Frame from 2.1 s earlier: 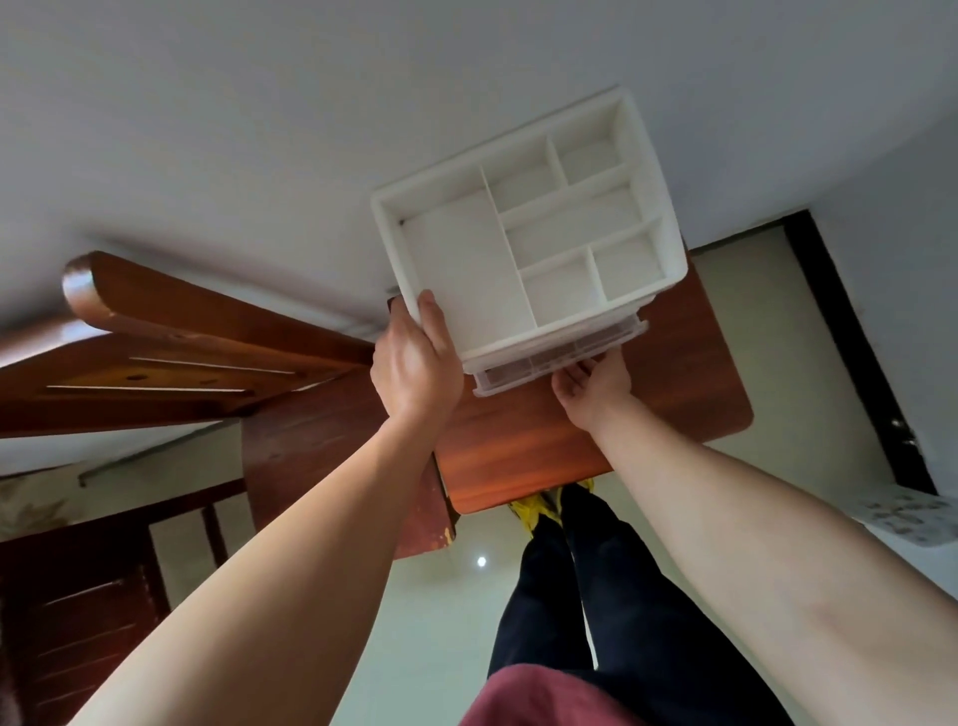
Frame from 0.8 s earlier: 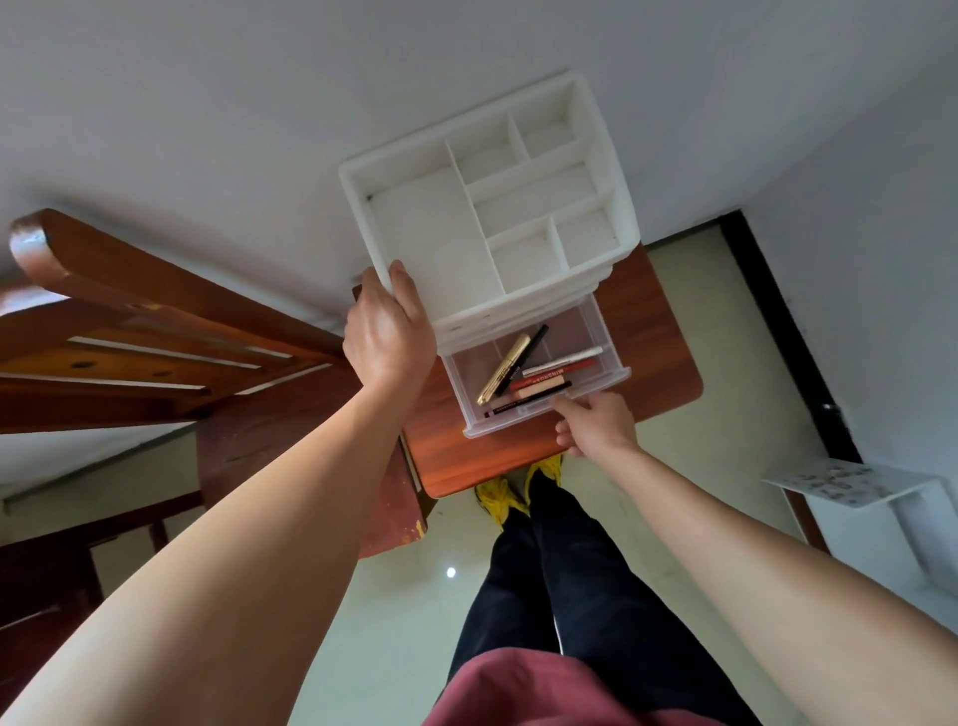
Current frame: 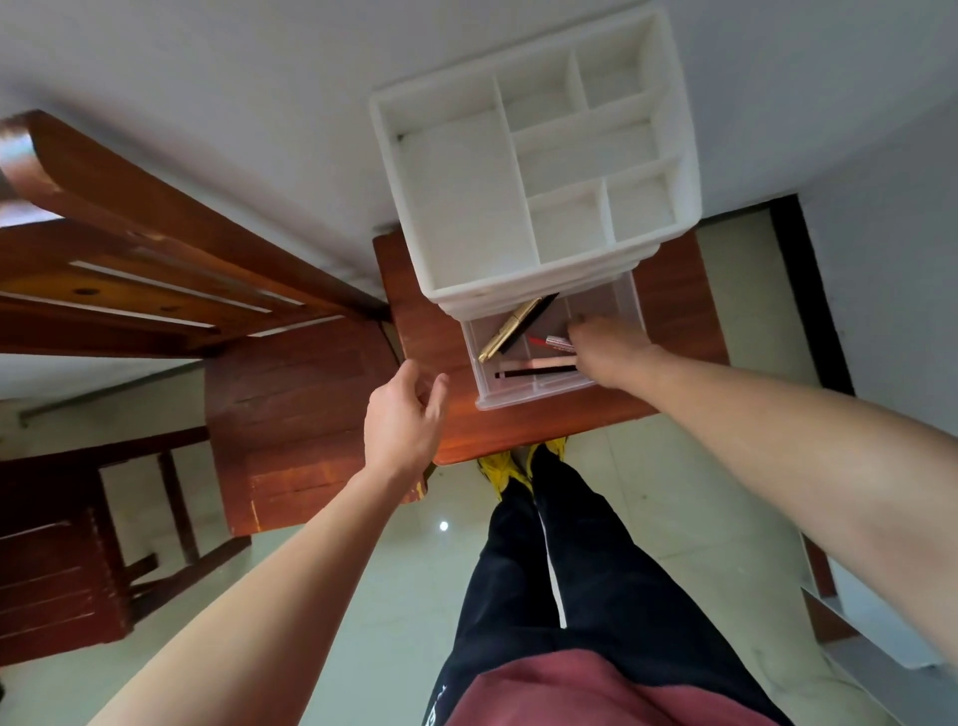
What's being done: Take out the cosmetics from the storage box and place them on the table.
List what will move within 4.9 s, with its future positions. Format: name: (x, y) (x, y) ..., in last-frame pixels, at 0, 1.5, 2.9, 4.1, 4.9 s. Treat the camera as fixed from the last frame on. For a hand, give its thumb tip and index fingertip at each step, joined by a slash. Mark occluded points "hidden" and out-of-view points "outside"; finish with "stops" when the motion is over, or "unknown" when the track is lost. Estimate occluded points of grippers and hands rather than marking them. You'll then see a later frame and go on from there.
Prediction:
bunch of gold tube and black makeup pencils: (513, 326) (509, 343) (504, 365) (141, 654) outside
bunch of red, white and pink makeup pencils: (554, 349) (546, 356) (636, 397) (301, 473) outside
left hand: (441, 371)/(434, 391) (492, 360)/(487, 337) (467, 391)/(475, 382) (164, 660)/(171, 628) outside
right hand: (591, 349)/(581, 343) (558, 362)/(556, 351) (600, 382)/(608, 372) (304, 468)/(298, 463) outside

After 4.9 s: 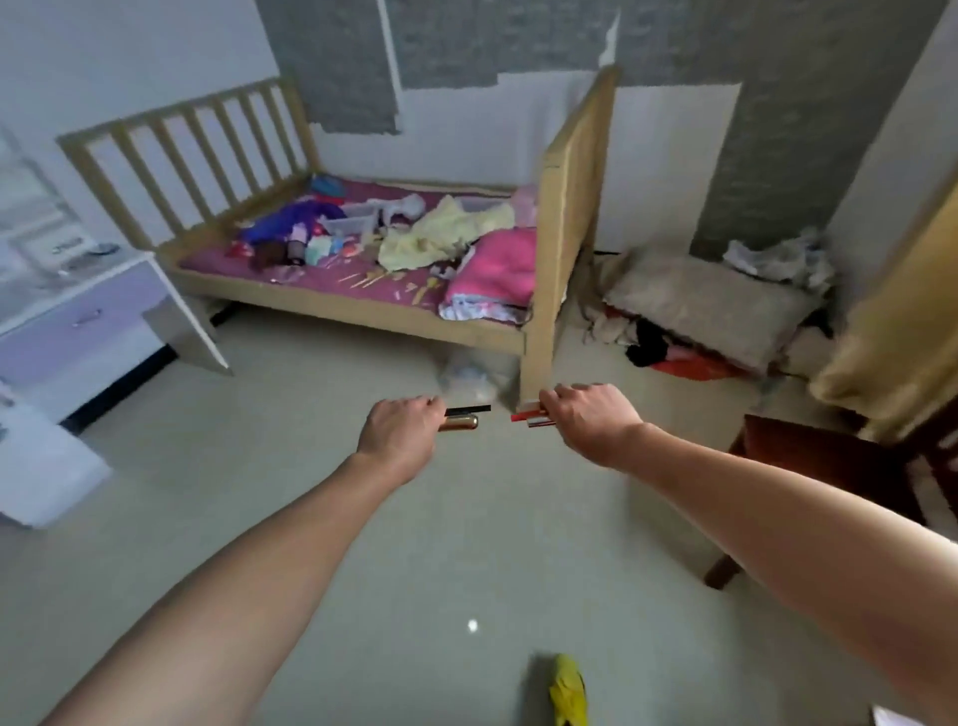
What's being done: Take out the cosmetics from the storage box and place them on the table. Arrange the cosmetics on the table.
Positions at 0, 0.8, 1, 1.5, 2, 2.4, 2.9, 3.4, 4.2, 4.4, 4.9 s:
bunch of gold tube and black makeup pencils: (454, 418) (129, 380) (82, 341) (40, 290) outside outside outside outside outside stops
bunch of red, white and pink makeup pencils: (537, 418) (214, 344) (172, 320) (125, 279) (51, 282) (16, 275) (1, 284) (2, 300) outside outside outside
left hand: (421, 421)/(435, 411) (96, 387)/(104, 383) (45, 341)/(53, 342) (11, 287)/(21, 288) outside outside outside outside outside outside outside
right hand: (557, 405)/(546, 396) (219, 321)/(211, 323) (172, 295)/(166, 298) (121, 256)/(120, 259) (46, 260)/(48, 261) (5, 256)/(7, 256) outside outside outside outside outside

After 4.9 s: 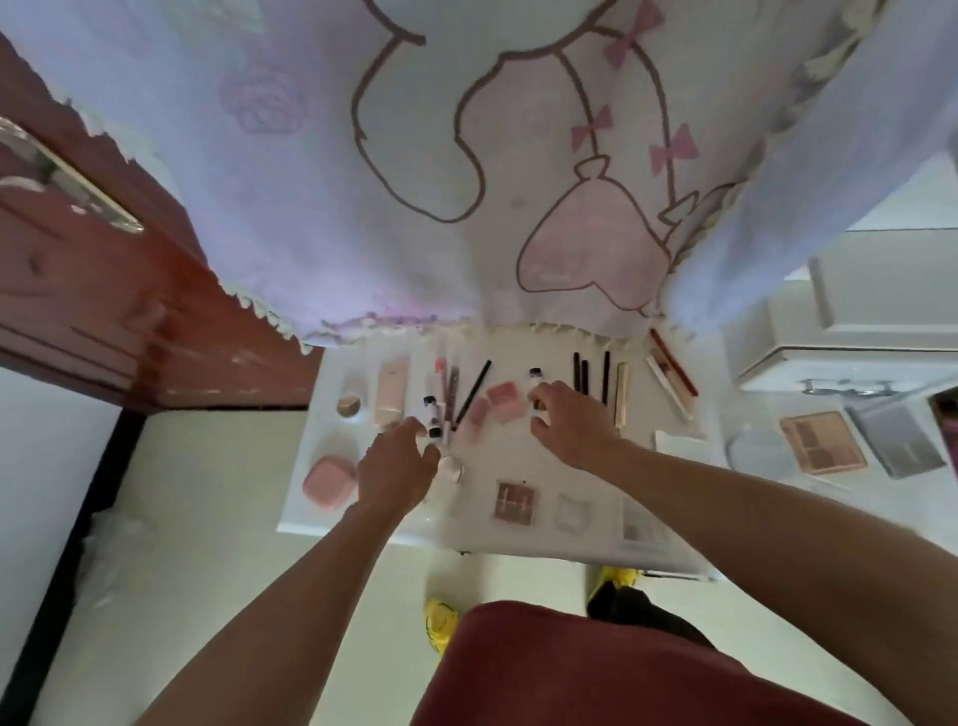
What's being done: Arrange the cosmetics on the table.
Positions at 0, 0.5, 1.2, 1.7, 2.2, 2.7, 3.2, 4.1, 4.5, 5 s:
small round concealer jar: (349, 406) (349, 406) (341, 409) (333, 384) (276, 312) (263, 281) (260, 284) (249, 284) (248, 288) (240, 283)
round clear jar lid: (349, 404) (349, 404) (340, 407) (335, 384) (282, 314) (269, 284) (266, 287) (248, 286) stops
left hand: (429, 441)/(423, 431) (259, 474)/(258, 463) (240, 434)/(242, 430) (245, 368)/(250, 371) (257, 292)/(272, 308) (240, 272)/(267, 279) (245, 269)/(263, 277) (252, 280)/(248, 282) (250, 282)/(245, 286) (233, 277)/(245, 281)
right hand: (534, 415)/(532, 393) (372, 455)/(374, 429) (342, 416)/(339, 400) (304, 395)/(332, 375) (255, 331)/(282, 301) (248, 302)/(273, 262) (243, 304)/(277, 266) (225, 306)/(267, 266) (235, 316)/(263, 265) (241, 316)/(254, 264)

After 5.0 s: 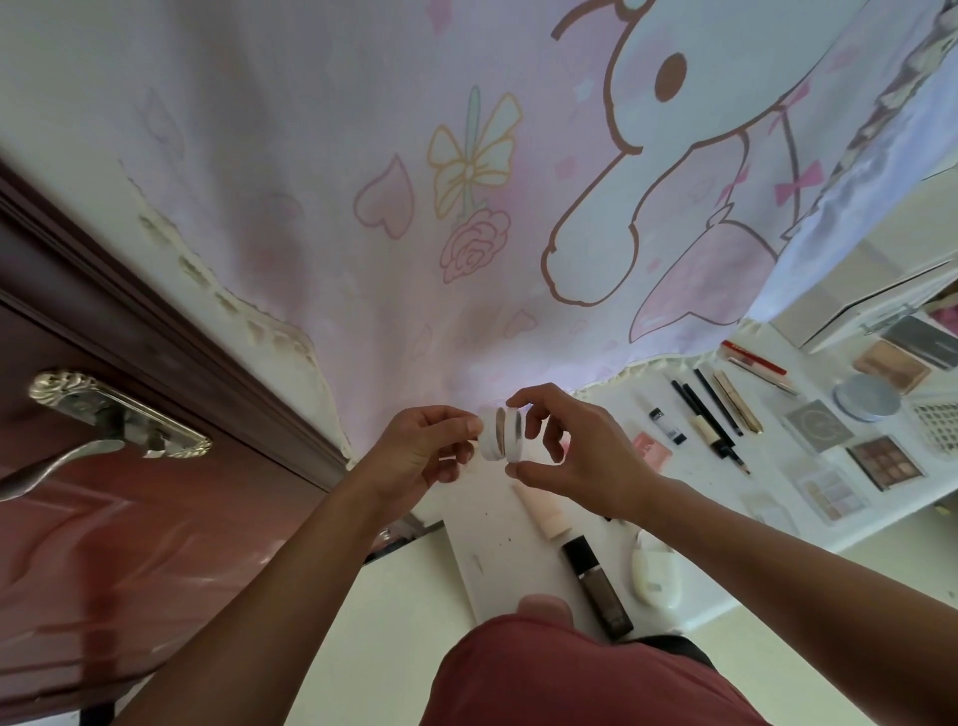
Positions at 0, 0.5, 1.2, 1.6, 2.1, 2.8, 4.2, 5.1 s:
small round concealer jar: (491, 433) (474, 452) (475, 484) (470, 483) stops
round clear jar lid: (515, 434) (545, 440) (541, 472) (523, 495) (484, 513) stops
pink powder compact: (545, 609) (545, 609) (545, 609) (545, 609) (545, 609) (531, 630) (513, 481) (487, 428)
left hand: (481, 430)/(482, 431) (471, 454)/(487, 435) (490, 496)/(467, 482) (480, 507)/(458, 484) (443, 585)/(428, 566) (446, 581)/(437, 563) (471, 487)/(472, 501) (460, 444)/(462, 411)
right hand: (509, 468)/(508, 406) (536, 474)/(544, 424) (540, 501)/(533, 461) (521, 516)/(514, 478) (492, 532)/(479, 494) (533, 668)/(522, 580) (516, 524)/(507, 443) (508, 416)/(502, 420)

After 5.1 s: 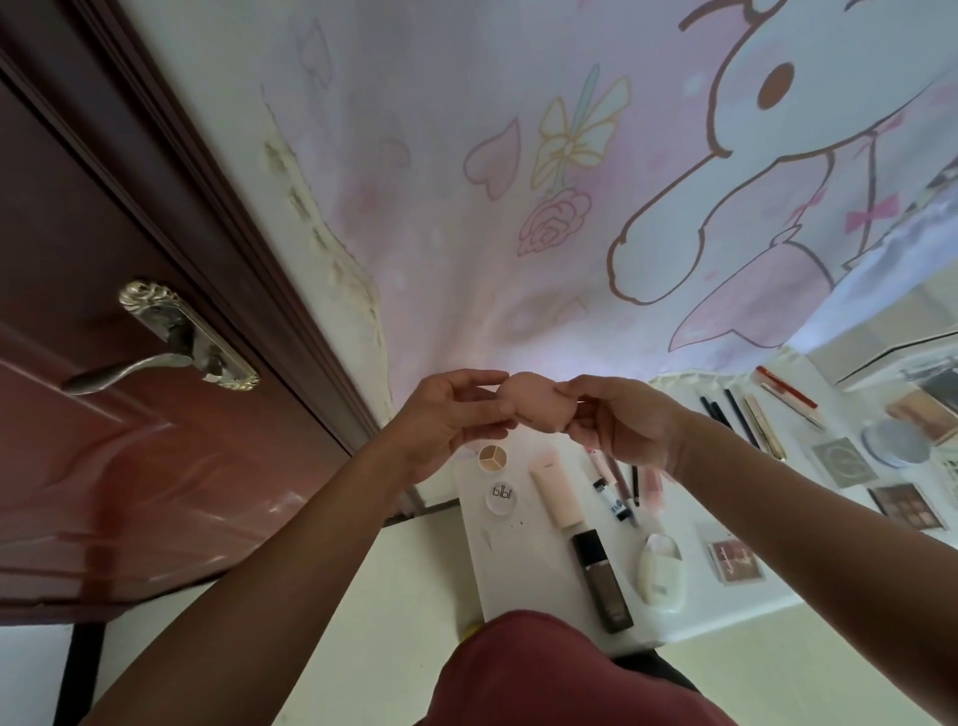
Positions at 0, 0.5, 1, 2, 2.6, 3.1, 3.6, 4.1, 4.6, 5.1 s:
pink powder compact: (536, 401) (543, 394) (538, 395) (534, 408) (532, 436) (533, 543) (518, 566) stops
peach cosmetic tube: (554, 485) (554, 485) (554, 485) (554, 485) (554, 485) (554, 485) (554, 485) (554, 485) (557, 483) (580, 450)
peach tube cap: (567, 516) (567, 516) (567, 516) (567, 516) (567, 516) (567, 516) (567, 516) (567, 516) (567, 516) (603, 484)
left hand: (509, 411)/(511, 383) (514, 407)/(525, 371) (512, 408)/(518, 375) (503, 429)/(503, 398) (501, 460)/(496, 437) (507, 561)/(504, 552) (507, 589)/(506, 587) (501, 579)/(502, 577) (473, 503)/(476, 498) (482, 472)/(488, 466)
right hand: (556, 394)/(547, 398) (569, 396)/(558, 396) (561, 393)/(553, 397) (528, 444)/(545, 377) (583, 383)/(569, 404) (554, 482)/(546, 491) (521, 509)/(515, 510) (542, 513)/(543, 506) (548, 494)/(575, 469) (576, 465)/(584, 465)

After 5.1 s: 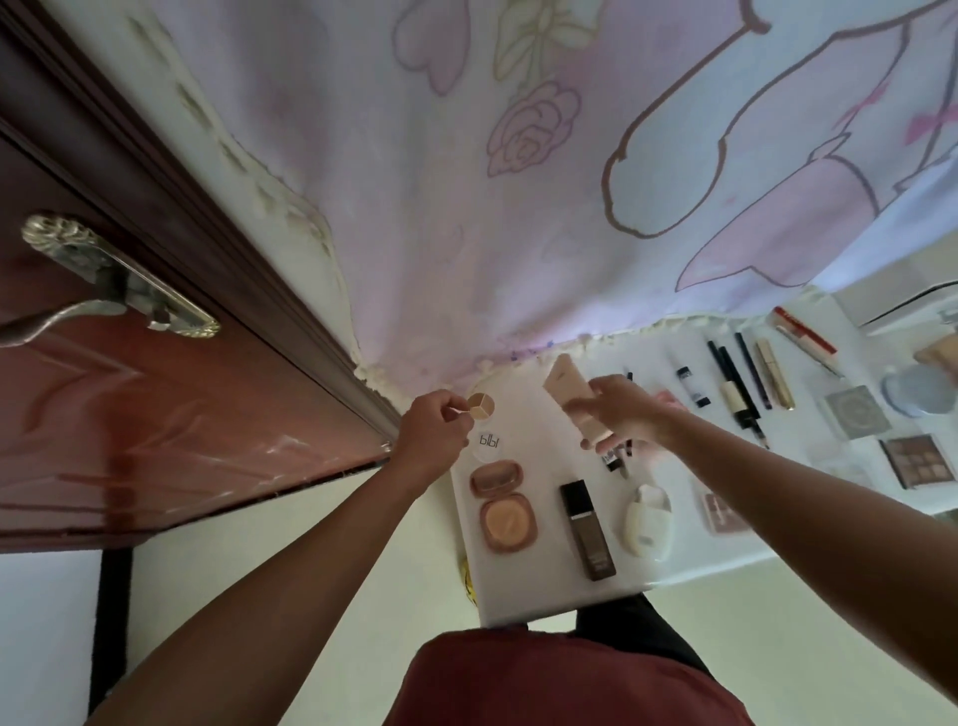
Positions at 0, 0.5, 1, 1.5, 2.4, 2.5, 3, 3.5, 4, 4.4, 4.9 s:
peach cosmetic tube: (573, 395) (556, 369) (540, 371) (520, 375) (505, 370) (506, 381) (530, 400) (534, 401) stops
peach tube cap: (596, 431) (618, 373) (583, 361) (576, 361) (614, 354) (624, 367) (650, 402) (646, 402) (576, 425) (547, 450) (547, 448)
left hand: (465, 418)/(472, 411) (552, 391)/(549, 336) (532, 371)/(513, 400) (504, 355)/(521, 371) (499, 365)/(511, 370) (504, 381)/(511, 382) (538, 401)/(520, 408) (543, 399)/(532, 400) (506, 390)/(501, 393) (457, 432)/(462, 432) (454, 439)/(457, 444)
right hand: (568, 411)/(578, 410) (592, 359)/(583, 375) (586, 335)/(563, 352) (574, 329)/(559, 349) (622, 361)/(612, 335) (629, 374)/(619, 351) (653, 410)/(640, 393) (643, 403)/(631, 392) (572, 437)/(566, 422) (548, 459)/(546, 436) (535, 410)/(546, 391)

